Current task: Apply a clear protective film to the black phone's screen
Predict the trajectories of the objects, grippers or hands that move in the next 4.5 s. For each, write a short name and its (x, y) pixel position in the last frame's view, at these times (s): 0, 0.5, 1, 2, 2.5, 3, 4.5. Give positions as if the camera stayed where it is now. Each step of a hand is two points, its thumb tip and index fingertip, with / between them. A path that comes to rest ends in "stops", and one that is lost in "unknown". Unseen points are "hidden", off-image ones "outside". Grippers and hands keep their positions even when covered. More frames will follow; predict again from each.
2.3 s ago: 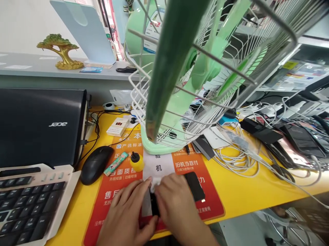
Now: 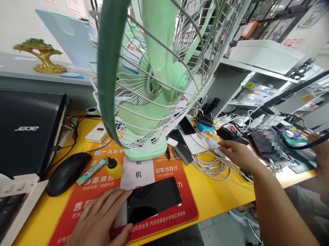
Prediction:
white cleaning wipe: (218, 148) (231, 149) (216, 184) stops
clear protective film: hidden hidden hidden (216, 138) (228, 138) (170, 181) (147, 199)
right hand: (220, 147)/(219, 147) (239, 148)/(238, 148) (219, 173)/(216, 163) (216, 141)/(215, 135) (251, 137)/(229, 130) (183, 179)/(176, 181) (153, 211)/(145, 191)

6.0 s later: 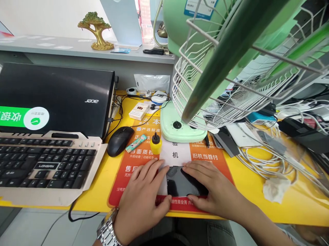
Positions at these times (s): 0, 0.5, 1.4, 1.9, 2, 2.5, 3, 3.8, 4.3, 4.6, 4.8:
clear protective film: (186, 180) (186, 180) (186, 181) (186, 181) (186, 181) (186, 181) (187, 181) (193, 181) stops
right hand: (192, 192)/(182, 170) (192, 192)/(182, 168) (192, 191)/(183, 168) (191, 192)/(183, 168) (191, 192)/(182, 169) (191, 192)/(183, 169) (192, 193)/(186, 169) (209, 191)/(200, 167) stops

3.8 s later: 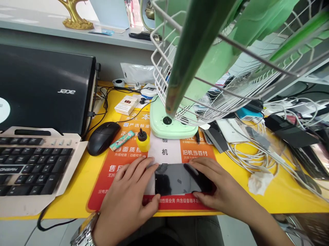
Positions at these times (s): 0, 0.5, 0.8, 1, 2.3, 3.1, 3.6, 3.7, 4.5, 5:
right hand: (198, 188)/(189, 164) (199, 187)/(189, 167) (198, 188)/(190, 165) (198, 188)/(190, 166) (199, 187)/(191, 163) (199, 187)/(190, 164) (199, 186)/(189, 164) (198, 187)/(189, 164) (197, 189)/(190, 166) (200, 195)/(202, 192)

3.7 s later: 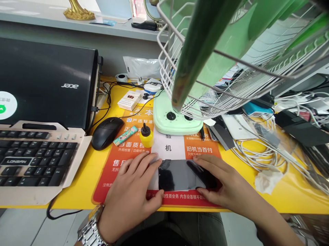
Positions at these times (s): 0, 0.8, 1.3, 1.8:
left hand: (156, 185)/(162, 162) (156, 187)/(161, 163) (156, 186)/(161, 163) (156, 189)/(164, 177)
right hand: (202, 183)/(194, 161) (201, 186)/(194, 163) (204, 192)/(206, 189) (220, 140)/(225, 133)

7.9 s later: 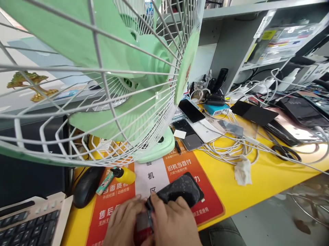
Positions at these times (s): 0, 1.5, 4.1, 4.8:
black phone: hidden (185, 194) (175, 202) (174, 203)
white cleaning wipe: (243, 172) (243, 172) (248, 171) (185, 190)
clear protective film: (177, 193) (189, 191) hidden hidden
dark gray scraper card: (150, 208) (210, 162) (216, 167) (216, 167)
right hand: (165, 205)/(158, 192) (216, 164)/(213, 156) (252, 169)/(261, 172) (192, 192)/(185, 195)

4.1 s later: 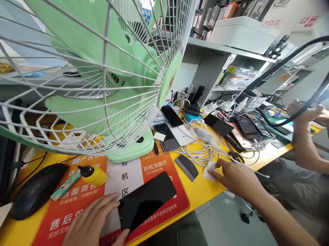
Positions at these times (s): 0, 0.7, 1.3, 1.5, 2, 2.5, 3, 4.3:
black phone: (147, 202) (146, 202) (141, 203) (149, 195) (150, 193) (149, 195) (144, 200) (152, 194)
white cleaning wipe: (210, 171) (161, 186) (152, 184) (128, 195) (124, 210) (128, 212) (153, 201) (125, 202)
left hand: (122, 224)/(118, 204) (120, 228)/(121, 209) (117, 228)/(118, 202) (115, 231)/(117, 201) (117, 232)/(121, 199) (117, 231)/(121, 200) (120, 228)/(123, 202) (118, 233)/(122, 201)
right hand: (213, 169)/(219, 171) (164, 190)/(158, 194) (149, 187)/(145, 194) (126, 205)/(123, 213) (123, 214)/(124, 219) (130, 211)/(131, 218) (159, 199)/(155, 207) (131, 204)/(128, 211)

